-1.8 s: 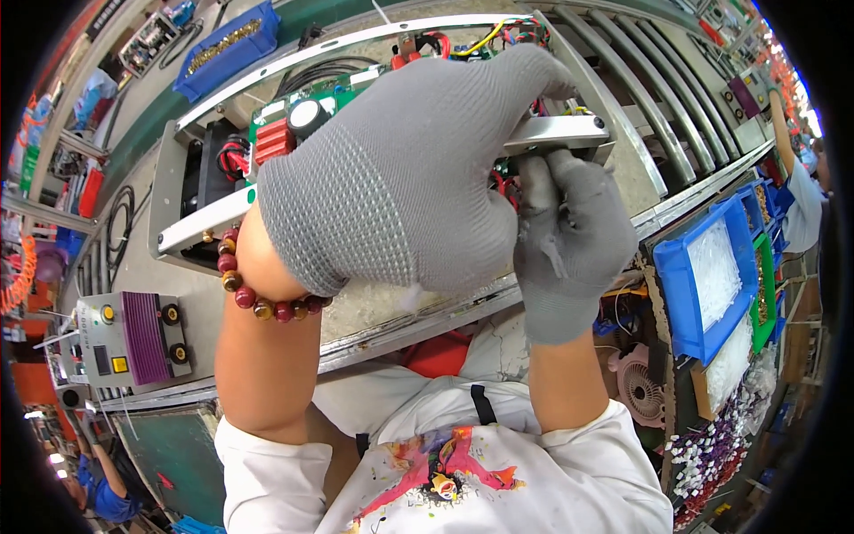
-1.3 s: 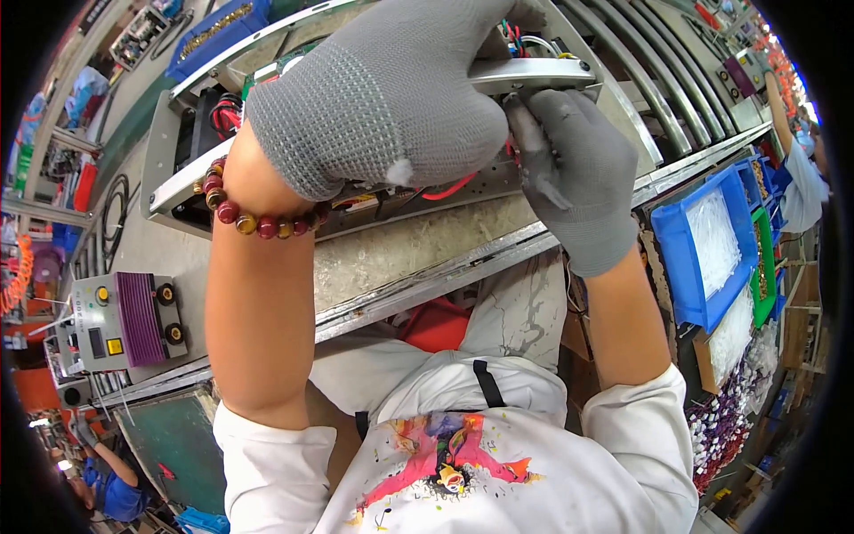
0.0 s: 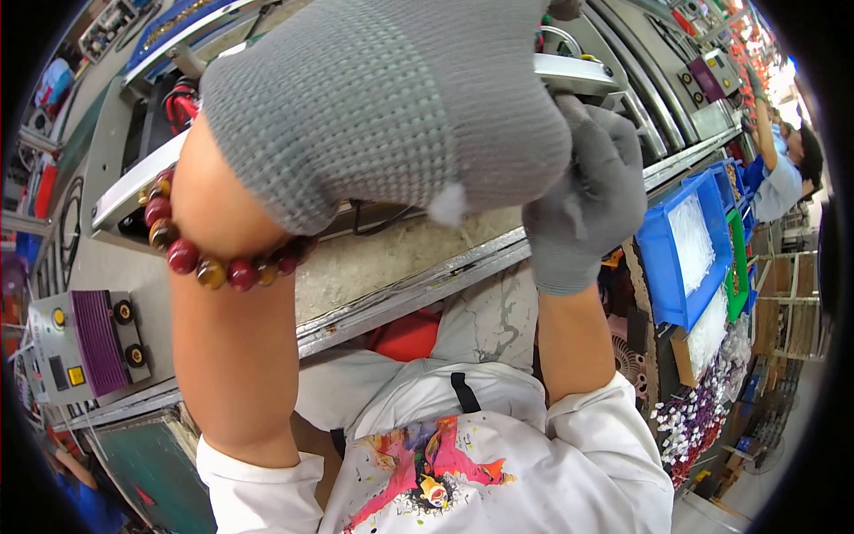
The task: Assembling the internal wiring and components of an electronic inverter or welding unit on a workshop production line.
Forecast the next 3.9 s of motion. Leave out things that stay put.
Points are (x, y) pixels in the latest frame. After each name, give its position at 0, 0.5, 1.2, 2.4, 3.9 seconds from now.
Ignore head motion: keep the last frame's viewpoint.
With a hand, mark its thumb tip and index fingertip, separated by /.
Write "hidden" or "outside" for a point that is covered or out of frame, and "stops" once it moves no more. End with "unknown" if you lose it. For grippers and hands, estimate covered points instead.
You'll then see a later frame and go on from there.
left hand: (490, 128)/(532, 41) (465, 145)/(509, 68) (477, 113)/(547, 32) (329, 90)/outside (314, 58)/(347, 19)
right hand: (537, 117)/(547, 98) (538, 116)/(544, 91) (495, 141)/(511, 138) (727, 267)/(731, 259) (536, 23)/(567, 25)

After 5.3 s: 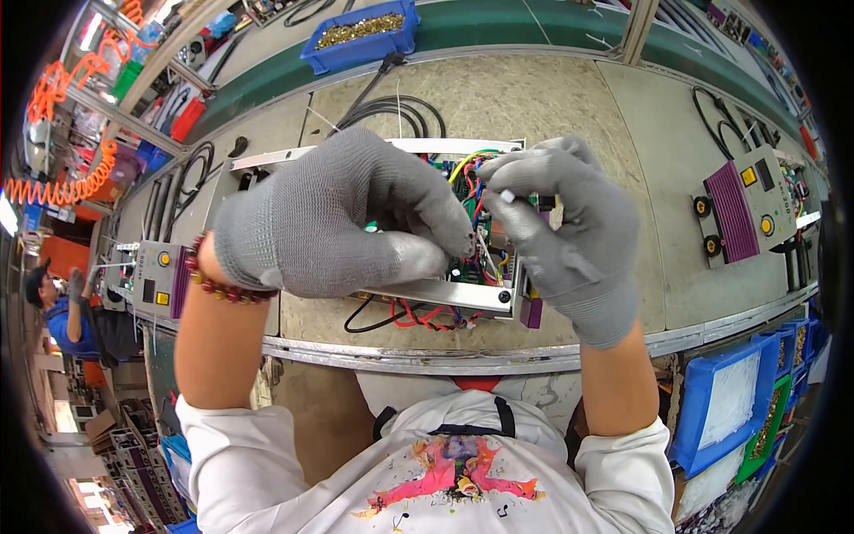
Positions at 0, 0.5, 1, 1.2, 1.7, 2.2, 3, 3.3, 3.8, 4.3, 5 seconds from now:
white zip tie: (506, 198) (508, 180) (504, 188) (493, 190) (487, 196) (518, 210) (563, 234) stops
left hand: (427, 269)/(449, 254) (473, 202)/(457, 184) (470, 218)/(463, 197) (473, 202)/(450, 156) (455, 194)/(446, 113) (498, 181)/(500, 157) (414, 163)/(431, 124) (452, 186)/(432, 157) (417, 158)/(428, 145) (417, 163)/(425, 153) (414, 162)/(421, 151)
right hand: (502, 194)/(504, 180) (502, 192)/(501, 165) (502, 202)/(499, 172) (483, 215)/(477, 182) (506, 196)/(506, 172) (505, 119)/(512, 114) (802, 366)/(810, 347) (732, 401)/(739, 399) (743, 404)/(744, 404) unknown

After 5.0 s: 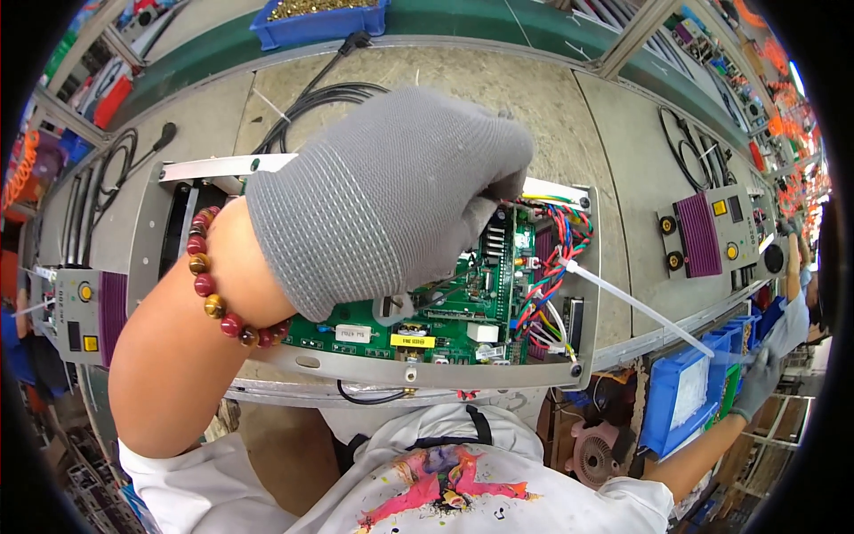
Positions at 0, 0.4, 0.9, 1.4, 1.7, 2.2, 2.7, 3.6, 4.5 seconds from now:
white zip tie: (731, 356) (553, 64) (505, 114) (484, 107) (466, 116) (466, 144) (462, 154) (453, 180) (485, 126)
left hand: (460, 193)/(477, 182) (463, 188)/(490, 146) (462, 186)/(488, 137) (459, 193)/(489, 141) (456, 186)/(484, 139) (435, 225)/(498, 209) (434, 250)/(503, 235) (497, 196)/(547, 157) (492, 148)/(447, 168)
right hand: (769, 346)/(773, 340) (621, 28)/(600, 11) (523, 61)/(502, 46) (513, 59)/(487, 49) (492, 59)/(467, 52) (478, 129)/(446, 122) (457, 128)/(435, 129) (467, 124)/(442, 111) (497, 149)/(478, 123)

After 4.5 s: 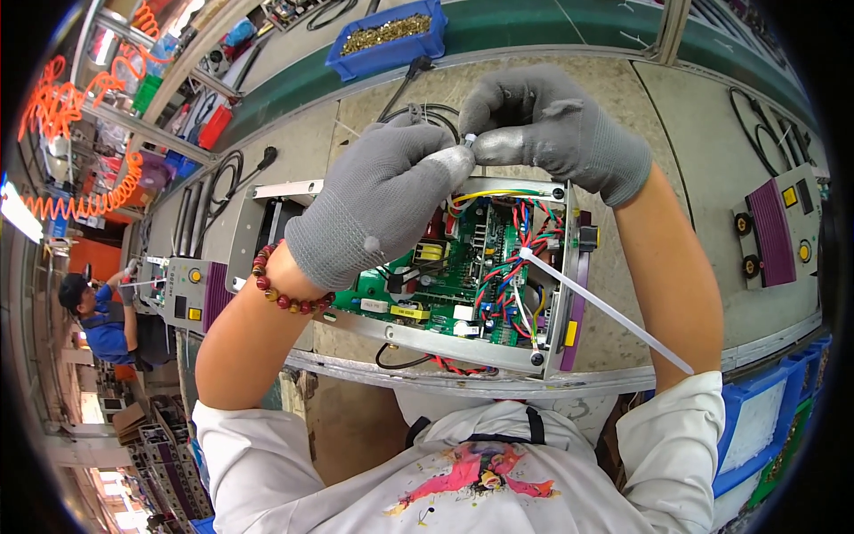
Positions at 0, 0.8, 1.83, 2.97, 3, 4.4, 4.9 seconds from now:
white zip tie: (468, 139) (457, 143) (460, 90) hidden hidden hidden (457, 147)
red and black wires: hidden (437, 353) (437, 353) (437, 353) (437, 353) (435, 337) (461, 341)
left hand: (466, 157)/(449, 177) (478, 164)/(469, 154) (475, 178)/(470, 161) (512, 368)/(465, 319) (524, 361)/(476, 313) (456, 342)/(451, 319) (470, 357)/(463, 324)
right hand: (481, 156)/(465, 137) (452, 104)/(447, 104) (462, 136)/(482, 138) (750, 437)/(755, 438) (748, 436)/(753, 438) unknown

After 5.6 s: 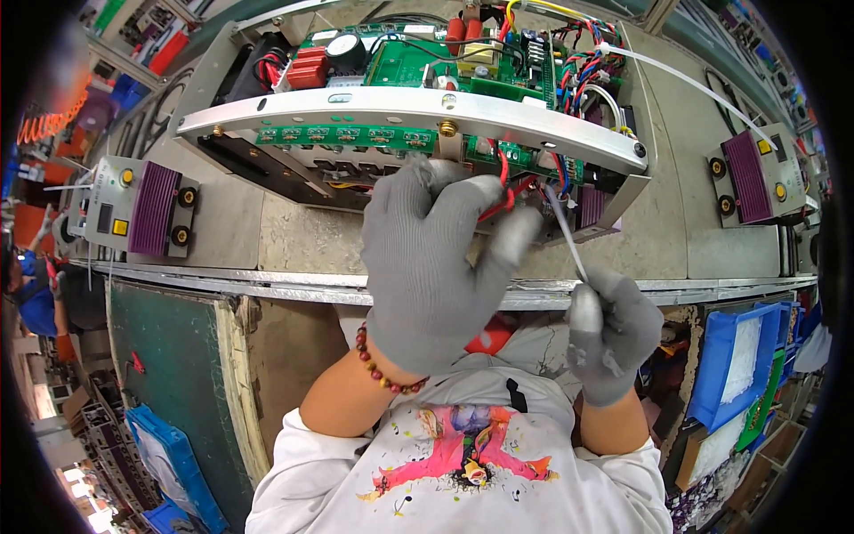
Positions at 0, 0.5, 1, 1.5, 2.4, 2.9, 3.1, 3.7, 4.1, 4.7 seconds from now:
white zip tie: (566, 234) (477, 189) (524, 195) hidden hidden (383, 201) (410, 199) (461, 200) (487, 208) (468, 205)
red and black wires: (502, 198) (447, 216) stops
left hand: (515, 229)/(491, 184) (431, 199)/(428, 153) (366, 144)/(480, 68) (382, 108)/(450, 68) (407, 106)/(459, 83) (415, 152)/(462, 55) (472, 115)/(457, 47) (423, 201)/(445, 179) (434, 221)/(437, 198) (428, 214)/(445, 195)
right hand: (576, 297)/(578, 275) (517, 220)/(521, 205) (532, 233)/(543, 224) (489, 195)/(503, 165) (502, 173)/(503, 152) (437, 207)/(456, 186) (414, 208)/(443, 187) (477, 218)/(469, 193) (507, 221)/(503, 201) (476, 210)/(483, 194)

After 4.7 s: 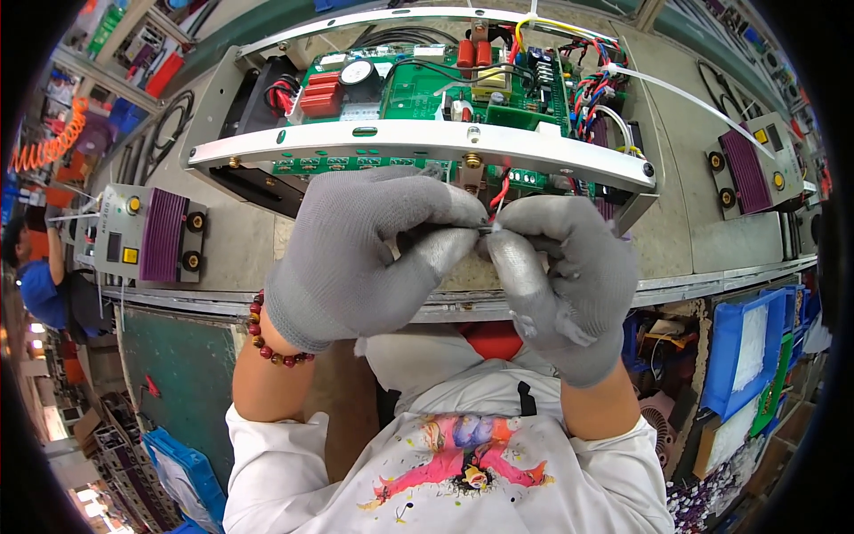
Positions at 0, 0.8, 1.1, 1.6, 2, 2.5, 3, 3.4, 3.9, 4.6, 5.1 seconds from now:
white zip tie: (491, 227) (455, 182) (455, 247) (455, 232) (470, 245) (486, 260) hidden hidden hidden (470, 250) (470, 250)
red and black wires: (467, 237) (467, 237) (467, 237) (467, 237) (467, 237) (467, 237) (467, 237) (467, 237) (467, 237) (467, 237) (510, 240)
left hand: (452, 238)/(468, 218) (472, 204)/(480, 233) (451, 157)/(455, 197) (446, 165)/(465, 188) (453, 154)/(476, 177) (473, 193)/(452, 213) (460, 173)/(449, 200) (401, 145)/(419, 157) (364, 112)/(381, 128) (523, 230)/(469, 194) (526, 258)/(523, 239)
right hand: (498, 232)/(505, 218) (489, 242)/(496, 227) (458, 285)/(462, 268) (451, 300)/(465, 294) (445, 305)/(456, 288) (469, 238)/(491, 203) (454, 275)/(485, 269) (420, 230)/(439, 211) (422, 225)/(419, 215) (749, 334)/(752, 329) (760, 342)/(761, 341)

